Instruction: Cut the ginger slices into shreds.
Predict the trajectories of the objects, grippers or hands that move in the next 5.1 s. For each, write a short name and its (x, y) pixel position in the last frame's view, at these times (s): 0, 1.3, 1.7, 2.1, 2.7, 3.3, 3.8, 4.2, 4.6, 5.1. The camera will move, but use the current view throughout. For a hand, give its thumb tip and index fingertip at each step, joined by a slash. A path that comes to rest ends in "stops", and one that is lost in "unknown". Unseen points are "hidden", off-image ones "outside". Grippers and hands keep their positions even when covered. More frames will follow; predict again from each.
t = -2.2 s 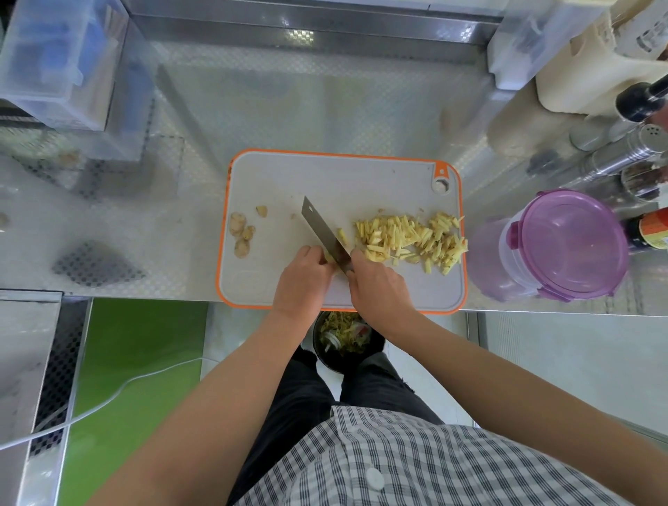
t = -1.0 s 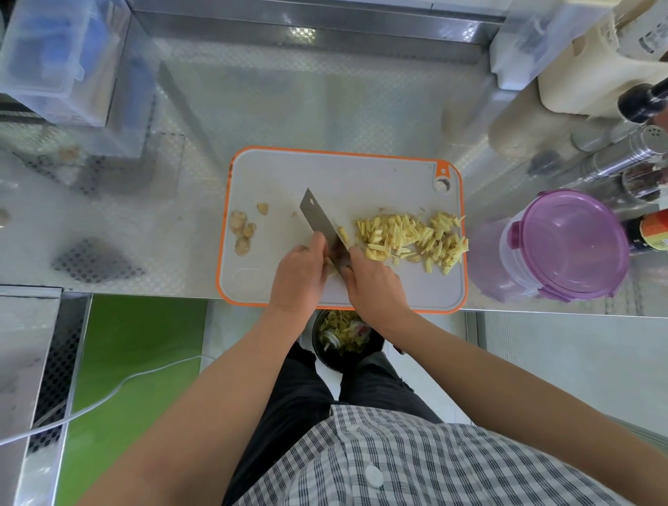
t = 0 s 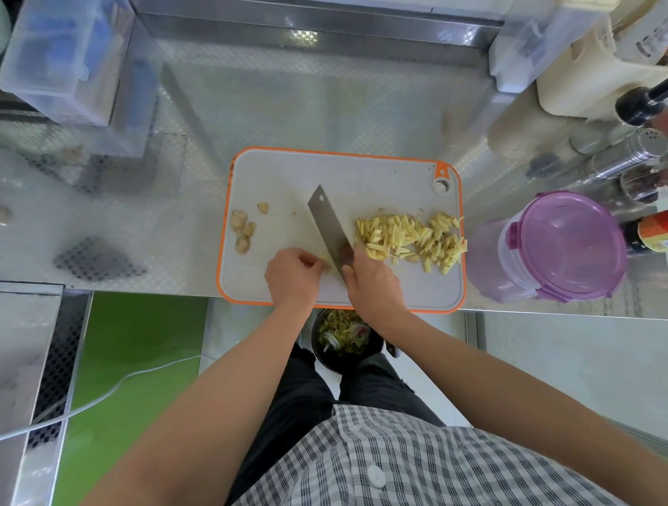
black-handled cleaver: (335, 236) (323, 239) (328, 239) (321, 244) (330, 247) (373, 219) (378, 211) (367, 222) (363, 220) (365, 229)
left hand: (322, 258)/(319, 261) (319, 259)/(321, 262) (317, 260)/(318, 263) (317, 262)/(319, 262) (301, 256)/(301, 255) (347, 231)/(349, 249) (361, 219)/(366, 242) (345, 218)/(349, 237) (338, 217)/(343, 237) (345, 226)/(348, 249)
right hand: (347, 264)/(352, 258) (342, 270)/(346, 263) (345, 268)/(351, 265) (341, 274)/(345, 273) (346, 272)/(351, 265) (385, 251)/(390, 242) (384, 246)/(375, 208) (399, 231)/(396, 203) (395, 243)/(391, 217) (390, 225)/(390, 201)

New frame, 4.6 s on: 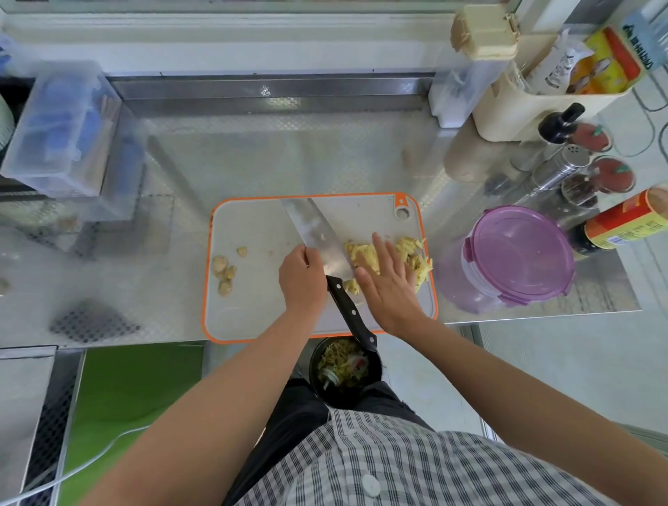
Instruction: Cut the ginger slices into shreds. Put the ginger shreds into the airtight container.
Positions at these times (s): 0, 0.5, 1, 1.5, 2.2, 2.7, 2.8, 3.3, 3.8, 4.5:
black-handled cleaver: (329, 251) (332, 258) (321, 261) (309, 259) (378, 239) (384, 250) (374, 244) (280, 230) (276, 232) (276, 236)
pile of ginger shreds: (402, 258) (402, 258) (402, 258) (402, 258) (402, 258) (402, 258) (402, 258) (402, 258) (402, 258) (372, 262)
left hand: (307, 251)/(312, 268) (313, 259)/(317, 279) (299, 260)/(302, 280) (290, 264)/(294, 282) (371, 278)/(359, 249) (368, 283)/(353, 264) (345, 277)/(331, 267) (252, 260)/(262, 260) (270, 263)/(265, 248) (360, 251)/(347, 233)
right hand: (358, 269)/(356, 246) (352, 253)/(353, 232) (356, 260)/(354, 237) (335, 285)/(330, 269) (393, 286)/(401, 294) (409, 285)/(410, 296) (403, 283)/(396, 290) (275, 288)/(282, 243) (319, 277)/(306, 262) (382, 263)/(402, 240)

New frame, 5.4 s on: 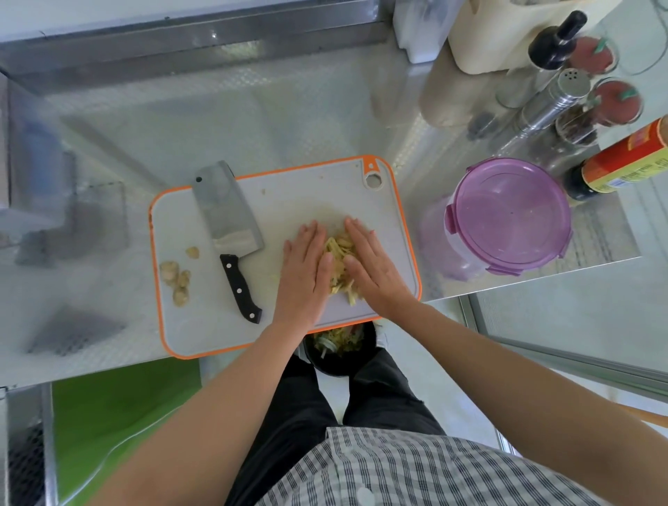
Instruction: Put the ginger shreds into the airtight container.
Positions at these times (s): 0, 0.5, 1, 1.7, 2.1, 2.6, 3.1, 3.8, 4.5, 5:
clear round plastic container: (468, 242) (468, 242) (468, 242) (460, 250) (453, 260) (456, 258) (465, 258) (452, 258) (453, 268) (454, 254)
purple snap-on lid: (511, 214) (511, 214) (511, 214) (503, 223) (494, 235) (482, 244) (491, 246) (472, 255) (471, 266) (485, 253)
left hand: (326, 251)/(321, 225) (331, 274)/(307, 245) (318, 265)/(328, 255) (465, 224)/(455, 241) (453, 232)/(444, 247) (459, 243)/(436, 239) (472, 241)/(432, 206) (474, 255)/(447, 247) (476, 254)/(452, 245) (472, 235)/(447, 232)
right hand: (348, 253)/(349, 222) (361, 261)/(370, 228) (384, 264)/(372, 252) (490, 280)/(491, 228) (485, 296)/(489, 246) (528, 251)/(536, 270) (542, 251)/(561, 236) (527, 262)/(543, 268) (517, 240)/(513, 244) (495, 268)/(522, 204)

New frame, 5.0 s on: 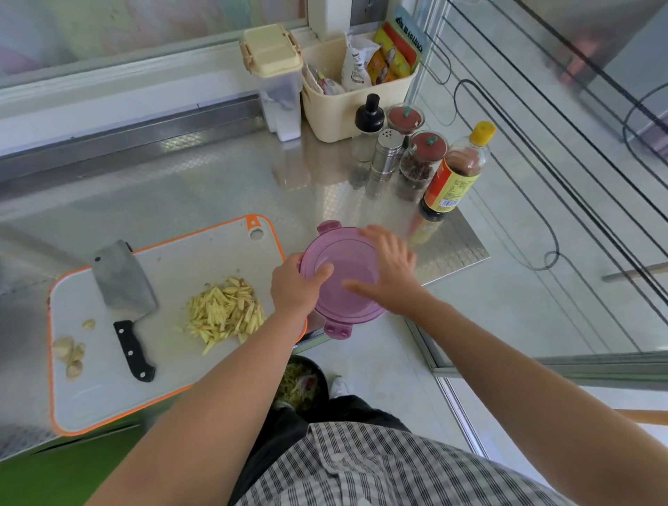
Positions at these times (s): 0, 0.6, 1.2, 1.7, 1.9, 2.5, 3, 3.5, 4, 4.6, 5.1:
pile of ginger shreds: (224, 312) (224, 312) (224, 312) (224, 312) (224, 312) (224, 312) (224, 312) (224, 312) (224, 312) (216, 329) (209, 340)
clear round plastic container: (343, 284) (326, 287) (318, 254) (296, 269) (290, 300) (261, 436) (275, 445) (258, 421) (263, 409) stops
purple snap-on lid: (348, 275) (354, 260) (424, 251) (391, 246) stops
left hand: (329, 262)/(314, 264) (289, 254)/(325, 258) (281, 271)/(285, 259) (255, 292)/(253, 274) (249, 316)/(247, 291) (204, 440)/(221, 429) (234, 458)/(238, 444) (221, 433)/(225, 424) (217, 417)/(232, 396) (214, 407)/(232, 389) (214, 403)/(234, 386)
right hand: (338, 285)/(358, 231) (335, 300)/(336, 255) (465, 228)/(437, 244) (406, 273)/(432, 265) (332, 273)/(337, 256) (305, 394)/(288, 385) (309, 413)/(300, 407) (293, 371)/(287, 362) (263, 340)/(255, 305) (270, 361)/(256, 354) (281, 349)/(270, 345)

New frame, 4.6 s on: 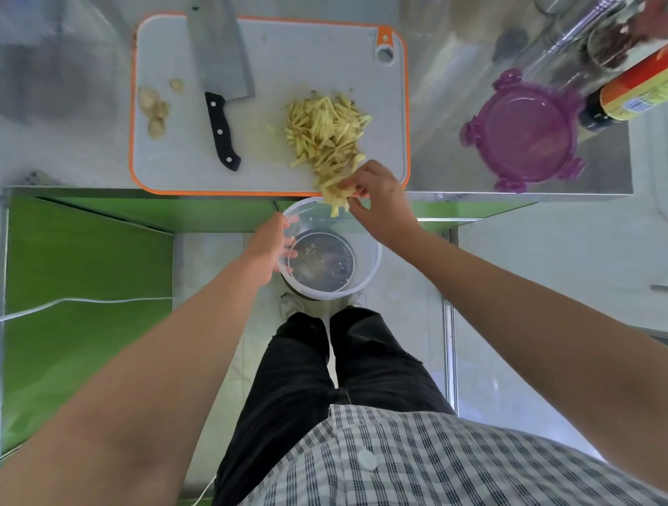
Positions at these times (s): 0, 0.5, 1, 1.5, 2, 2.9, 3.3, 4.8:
pile of ginger shreds: (327, 137) (325, 140) (325, 140) (323, 152) (317, 163) (307, 179) (305, 188) (304, 217)
clear round plastic container: (329, 248) (328, 249) (331, 252) (331, 254) (327, 255) (316, 255) stops
left hand: (284, 225)/(301, 219) (286, 222)/(304, 216) (286, 223)/(304, 217) (285, 226)/(305, 219) (284, 225)/(304, 218) (270, 227)/(286, 228) (268, 226)/(289, 222) (271, 221)/(291, 216)
right hand: (358, 202)/(345, 190) (368, 197)/(359, 188) (363, 205)/(353, 203) (362, 162)/(354, 120) (355, 210)/(344, 186) (325, 151)/(319, 120) (332, 192)/(326, 171) (319, 142)/(306, 111)

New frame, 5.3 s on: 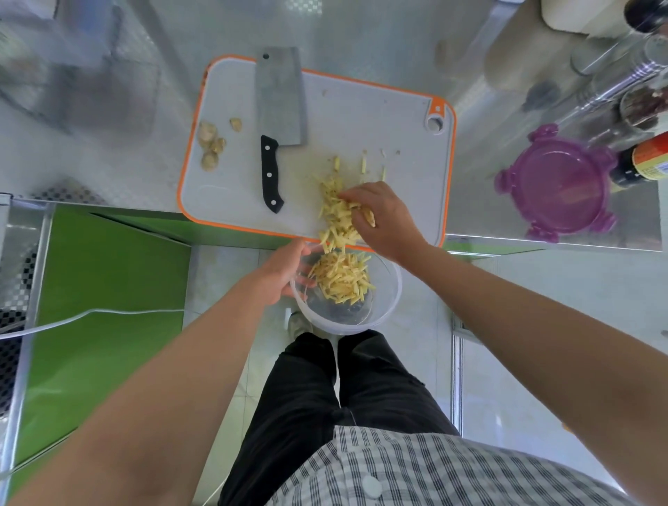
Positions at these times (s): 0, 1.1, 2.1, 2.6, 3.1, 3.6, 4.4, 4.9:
pile of ginger shreds: (340, 257) (338, 274) (331, 273) stops
clear round plastic container: (345, 287) (343, 287) (336, 286) stops
left hand: (307, 251)/(328, 248) (306, 252)/(316, 253) (297, 251)/(311, 258) (298, 250)/(311, 256) (299, 250)/(313, 253) (303, 250)/(314, 255) stops
right hand: (358, 210)/(342, 199) (366, 235)/(353, 205) (328, 192)/(315, 165) (345, 255)/(321, 247) (351, 232)/(337, 202) (351, 213)/(353, 178) (366, 205)/(361, 202) (331, 194)/(320, 174)

